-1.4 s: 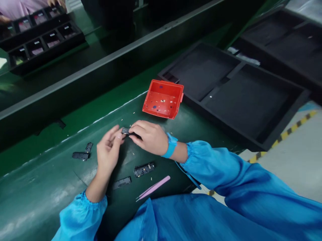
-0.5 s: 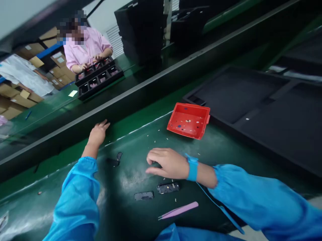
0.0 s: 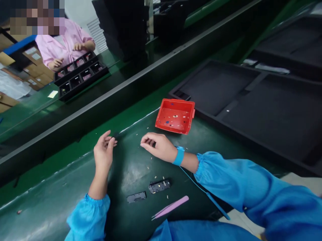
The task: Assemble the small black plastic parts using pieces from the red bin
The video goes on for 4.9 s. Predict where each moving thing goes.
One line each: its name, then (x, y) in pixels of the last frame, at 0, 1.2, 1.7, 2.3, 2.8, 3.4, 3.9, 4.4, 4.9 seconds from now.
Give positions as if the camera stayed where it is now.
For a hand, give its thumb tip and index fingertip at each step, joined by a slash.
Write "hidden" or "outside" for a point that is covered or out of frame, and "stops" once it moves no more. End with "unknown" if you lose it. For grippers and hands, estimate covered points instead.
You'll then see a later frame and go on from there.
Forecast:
left hand: (116, 139)/(115, 136) (144, 145)/(147, 146) (146, 148)/(146, 144) (146, 149)/(149, 147) (145, 149)/(147, 143) (145, 146)/(145, 141) (146, 147)/(148, 142) (146, 148)/(148, 143) (140, 145)/(139, 143)
right hand: (141, 145)/(141, 145) (144, 141)/(138, 138) (143, 142)/(143, 140) (144, 146)/(144, 147) (142, 146)/(144, 145) (146, 142)/(146, 138) (142, 144)/(142, 142) (141, 145)/(143, 143) (141, 150)/(144, 147)

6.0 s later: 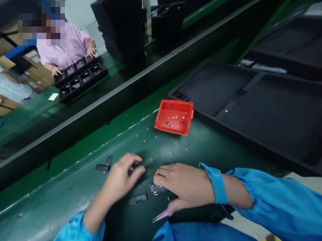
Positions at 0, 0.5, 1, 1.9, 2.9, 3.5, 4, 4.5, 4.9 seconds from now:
small black plastic part: (108, 122) (108, 115) (133, 147) (141, 148) (142, 148) stops
left hand: (140, 163)/(141, 157) (111, 120)/(111, 120) (135, 146)/(130, 146) (147, 151)/(147, 148) (147, 151)/(146, 147) (146, 152)/(146, 148) (147, 150)/(145, 144) (147, 150)/(147, 146) (147, 150)/(147, 147)
right hand: (158, 199)/(156, 184) (139, 159)/(145, 160) (141, 149)/(144, 147) (145, 148)/(145, 149) (146, 149)/(145, 150) (144, 149)/(145, 150) (150, 144)/(148, 140) (144, 147)/(143, 145) (142, 147)/(143, 145)

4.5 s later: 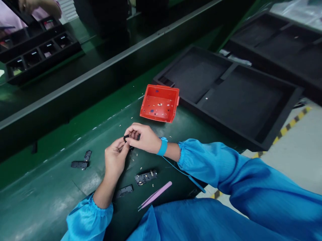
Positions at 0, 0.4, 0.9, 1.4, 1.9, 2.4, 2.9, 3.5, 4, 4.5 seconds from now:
small black plastic part: (127, 139) (127, 139) (128, 141) (127, 138) (124, 150) (145, 182) (146, 179) stops
small black plastic part: (66, 119) (66, 119) (66, 119) (66, 119) (66, 119) (66, 119) (90, 128) (117, 137) (109, 144) (125, 141)
left hand: (131, 142)/(130, 138) (130, 142)/(131, 138) (131, 142)/(131, 137) (128, 142)/(125, 136) (128, 149)/(123, 145) (144, 187)/(146, 177) (89, 110)/(88, 109) (113, 134)/(110, 130) (121, 138)/(119, 135) (130, 142)/(131, 137)
right hand: (127, 139)/(127, 137) (125, 140)/(127, 137) (125, 140)/(127, 137) (126, 143)/(128, 135) (133, 152)/(130, 153) (149, 181)/(149, 181) (123, 163)/(129, 156) (125, 144)/(124, 140) (127, 145)/(128, 144) (127, 140)/(130, 136)

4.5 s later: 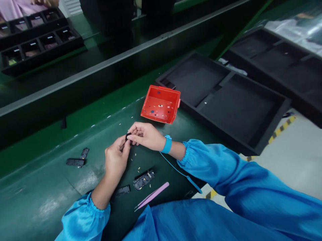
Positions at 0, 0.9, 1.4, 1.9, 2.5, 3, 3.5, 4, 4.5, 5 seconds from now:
small black plastic part: (128, 138) (128, 139) (127, 136) (126, 136) (126, 138) (128, 135) (128, 136) (128, 137) (127, 135) (132, 159)
small black plastic part: (63, 123) (63, 123) (63, 123) (63, 123) (63, 123) (63, 123) (63, 123) (63, 123) (63, 123) (89, 130)
right hand: (127, 138)/(129, 135) (129, 138)/(130, 138) (126, 137)/(129, 137) (125, 136)/(128, 137) (128, 137)/(130, 137) (129, 135)/(126, 131) (126, 135)/(127, 132) (126, 138)/(129, 133) (128, 137)/(126, 136) (138, 165)/(137, 163)

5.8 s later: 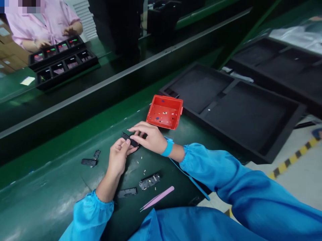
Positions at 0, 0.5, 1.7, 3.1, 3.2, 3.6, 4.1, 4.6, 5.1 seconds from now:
left hand: (131, 140)/(129, 144) (135, 143)/(136, 146) (133, 146)/(134, 140) (133, 146)/(135, 142) (133, 146)/(135, 141) (134, 143)/(134, 138) (134, 144)/(135, 138) stops
right hand: (133, 137)/(131, 135) (133, 141)/(126, 138) (131, 141)/(131, 139) (132, 141)/(132, 141) (132, 141)/(133, 142) (134, 141)/(134, 139) (131, 141)/(132, 141) stops

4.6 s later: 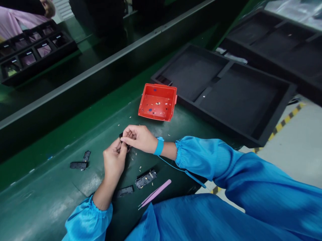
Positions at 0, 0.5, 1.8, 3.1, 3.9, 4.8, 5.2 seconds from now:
small black plastic part: (122, 138) (122, 138) (125, 139) (131, 162) hidden hidden hidden
stack of black plastic parts: (146, 180) (146, 180) (146, 180) (146, 180) (141, 169) (152, 168) (149, 165)
left hand: (127, 141)/(129, 137) (127, 142)/(129, 137) (127, 141)/(130, 137) (113, 158)/(117, 148) (139, 174)/(139, 170) (138, 159)/(143, 154) (137, 162)/(142, 151)
right hand: (122, 140)/(125, 139) (123, 140)/(124, 139) (123, 139)/(123, 135) (139, 165)/(138, 164) (145, 175)/(139, 159) (157, 171)/(148, 161) (154, 168)/(149, 156)

